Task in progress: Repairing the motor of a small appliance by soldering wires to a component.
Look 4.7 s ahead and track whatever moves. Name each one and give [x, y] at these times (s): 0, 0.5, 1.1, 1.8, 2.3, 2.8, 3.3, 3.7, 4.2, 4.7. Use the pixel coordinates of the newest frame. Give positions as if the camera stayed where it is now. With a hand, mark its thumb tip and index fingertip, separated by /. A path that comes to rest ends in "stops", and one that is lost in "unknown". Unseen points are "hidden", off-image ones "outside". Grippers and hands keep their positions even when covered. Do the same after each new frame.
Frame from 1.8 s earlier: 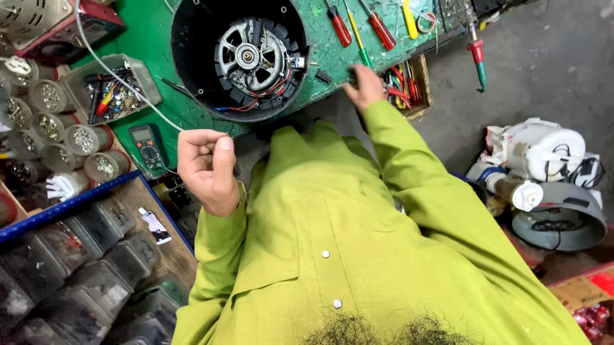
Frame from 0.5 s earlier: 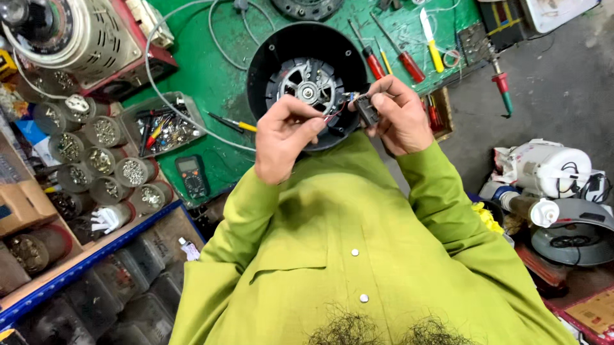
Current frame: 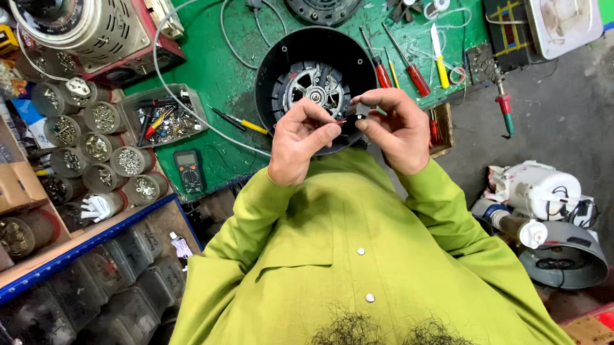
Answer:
small black switch component: [361, 111] [350, 112] [342, 112] [343, 112] [346, 102] [340, 96] [318, 99] [303, 107] [297, 102] [299, 95]
grey power cord with red and blue leads: [161, 79] [164, 91] [148, 93] [198, 29] outside [200, 20] [148, 79] [133, 105] [128, 99] [130, 91]
dark green-handled screwdriver: hidden hidden hidden hidden hidden outside [500, 26] [381, 116] [371, 107] [368, 102]
left hand: [337, 125]/[333, 116] [339, 131]/[333, 131] [334, 130]/[327, 128] [338, 125]/[330, 128] [349, 112]/[343, 117] [339, 110]/[333, 115] [312, 119]/[304, 127] [292, 128]/[284, 135] [288, 124]/[280, 128] [291, 116]/[282, 122]
right hand: [357, 121]/[365, 95] [345, 121]/[359, 103] [340, 120]/[357, 106] outside outside outside [507, 20]/[526, 9] [398, 128]/[424, 104] [383, 115]/[412, 97] [379, 108]/[410, 92]

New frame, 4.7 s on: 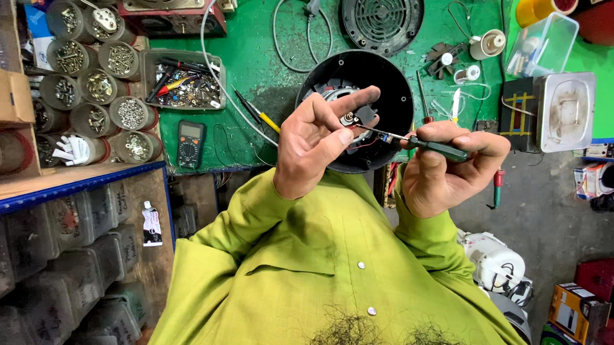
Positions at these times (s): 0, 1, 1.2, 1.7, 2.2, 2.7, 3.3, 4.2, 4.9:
small black switch component: [363, 115] [394, 133] [402, 136] [418, 134] [421, 124] [405, 123] [399, 126] [397, 132] [389, 134]
grey power cord with red and blue leads: [205, 53] [241, 50] [251, 50] [315, 6] outside [277, 14] [285, 38] [347, 52] [341, 48]
dark green-handled screwdriver: [422, 144] [520, 146] [542, 147] [553, 56] hidden hidden hidden hidden hidden
red and green soldering iron: [498, 179] [498, 179] [498, 179] [498, 179] [498, 179] [498, 179] [516, 199] [466, 123] [463, 119]
left hand: [349, 132]/[338, 134] [377, 141]/[366, 143] [386, 145]/[375, 146] [404, 142]/[396, 141] [415, 132]/[407, 135] [405, 132]/[398, 131] [395, 136]/[389, 135] [395, 141]/[392, 138] [386, 142]/[383, 140]
right hand: [434, 153]/[463, 148] [534, 163]/[563, 154] [554, 159]/[577, 152] [548, 45]/[563, 36] [499, 46]/[521, 34] [496, 158]/[491, 158] [511, 195]/[510, 201] [463, 127]/[468, 129] [457, 124]/[465, 125]

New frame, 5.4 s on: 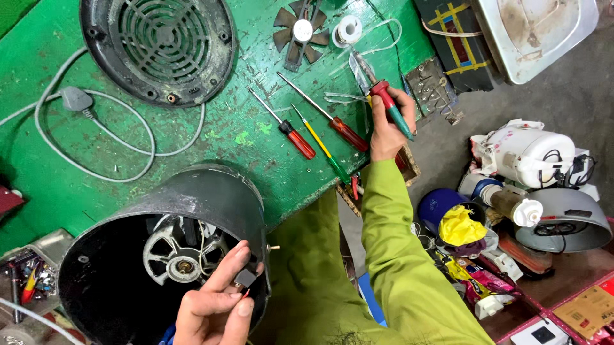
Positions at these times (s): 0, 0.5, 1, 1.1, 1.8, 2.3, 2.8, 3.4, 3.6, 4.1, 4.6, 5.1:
small black switch component: [246, 278] [256, 266] [254, 267] [253, 268] [243, 289] [245, 287] [241, 289] [240, 289] [239, 288] [239, 289] [242, 288] [244, 285]
grey power cord with red and blue leads: [14, 307] outside outside outside outside outside outside outside outside outside outside outside
red and green soldering iron: [381, 91] [444, 131] [613, 321] outside outside outside outside [321, 343] outside [320, 343] outside [325, 343]
left hand: [245, 300]/[236, 308] [255, 284]/[248, 296] [262, 275]/[253, 272] [257, 280]/[245, 284] [252, 286]/[232, 305] [250, 285]/[230, 305] stops
right hand: [379, 98]/[391, 91] [446, 133]/[455, 128] outside outside outside outside outside/[356, 326] [336, 340]/[353, 309] outside/[360, 317] [336, 341]/[354, 308] [331, 341]/[350, 310] [342, 338]/[360, 311]

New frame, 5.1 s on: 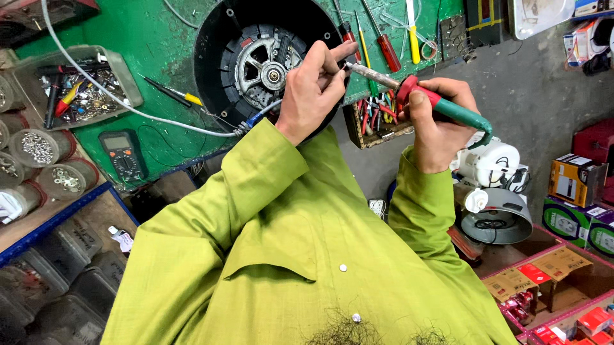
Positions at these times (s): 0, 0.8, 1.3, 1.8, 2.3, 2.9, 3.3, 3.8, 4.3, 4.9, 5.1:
grey power cord with red and blue leads: [59, 44] [57, 45] [57, 41] [57, 39] [56, 37] [55, 39] [56, 39] [57, 41] [58, 37] [59, 40] [57, 30]
red and green soldering iron: [408, 90] [406, 73] [409, 76] [415, 79] [418, 79] [411, 79] [417, 79] [424, 80] [415, 85] [444, 83] [461, 92]
right hand: [418, 90]/[426, 87] [413, 69]/[423, 64] [420, 73]/[428, 69] [425, 75]/[433, 72] [430, 75]/[436, 73] [421, 78]/[428, 74] [428, 76]/[435, 74] [432, 76]/[438, 75] [427, 83]/[433, 81] [458, 84]/[460, 82] [476, 93]/[475, 94]

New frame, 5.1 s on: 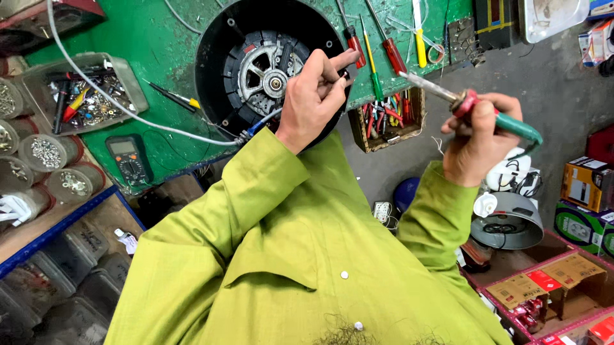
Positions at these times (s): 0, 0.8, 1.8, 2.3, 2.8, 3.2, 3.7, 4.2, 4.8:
small black switch component: [348, 72] [351, 72] [354, 76] [360, 97] [355, 99] [341, 96] [328, 95] [335, 91] [341, 99]
grey power cord with red and blue leads: [59, 46] [116, 58] [85, 35] [65, 49] [35, 65] [39, 58] [29, 48] [34, 39] [36, 36]
red and green soldering iron: [465, 103] [495, 117] [489, 83] stops
left hand: [341, 82]/[330, 86] [347, 79]/[338, 81] [348, 82]/[337, 87] [347, 111]/[338, 106] [278, 116]/[282, 97] [297, 106]/[297, 94] [308, 97]/[303, 101] [311, 101]/[305, 101] [317, 107]/[312, 106]
right hand: [481, 103]/[480, 103] [504, 122]/[497, 120] [448, 86]/[447, 81] [354, 116]/[360, 83] [350, 111]/[364, 86] [336, 106]/[347, 81] [328, 100]/[338, 76] [333, 99]/[349, 78] [482, 90]/[480, 91]

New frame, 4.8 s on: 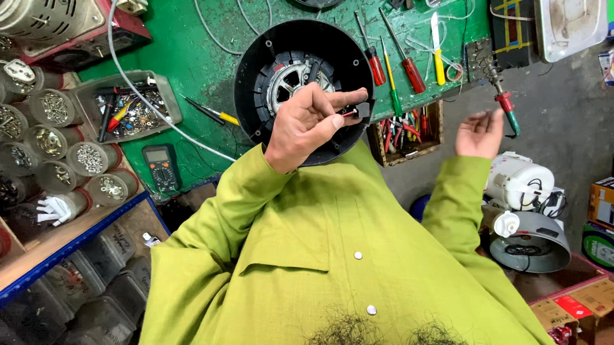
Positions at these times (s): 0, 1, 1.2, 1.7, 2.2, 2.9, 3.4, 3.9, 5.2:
small black switch component: [362, 110] [359, 108] [362, 107] [366, 108] [364, 108] [363, 108] [364, 109] [363, 110] [348, 103]
grey power cord with red and blue leads: [113, 55] [94, 61] [98, 50] [103, 56] [101, 57] [103, 59] [105, 59] [106, 60] [141, 65]
red and green soldering iron: [503, 100] [554, 139] [560, 163] [435, 159] [422, 153] [428, 151] [432, 151] [436, 148] [518, 115]
left hand: [340, 117]/[335, 116] [350, 107]/[337, 111] [357, 113]/[342, 116] [356, 117]/[351, 117] [354, 118]/[350, 120] [354, 117]/[349, 119] [355, 118]/[350, 119] [355, 118]/[350, 120] [327, 116]/[317, 118]
right hand: [497, 106]/[495, 107] [562, 143]/[548, 144] [577, 169]/[575, 170] [446, 166]/[467, 159] [435, 158]/[454, 152] [444, 157]/[460, 150] [445, 159]/[462, 151] [452, 157]/[466, 148] [527, 119]/[529, 121]

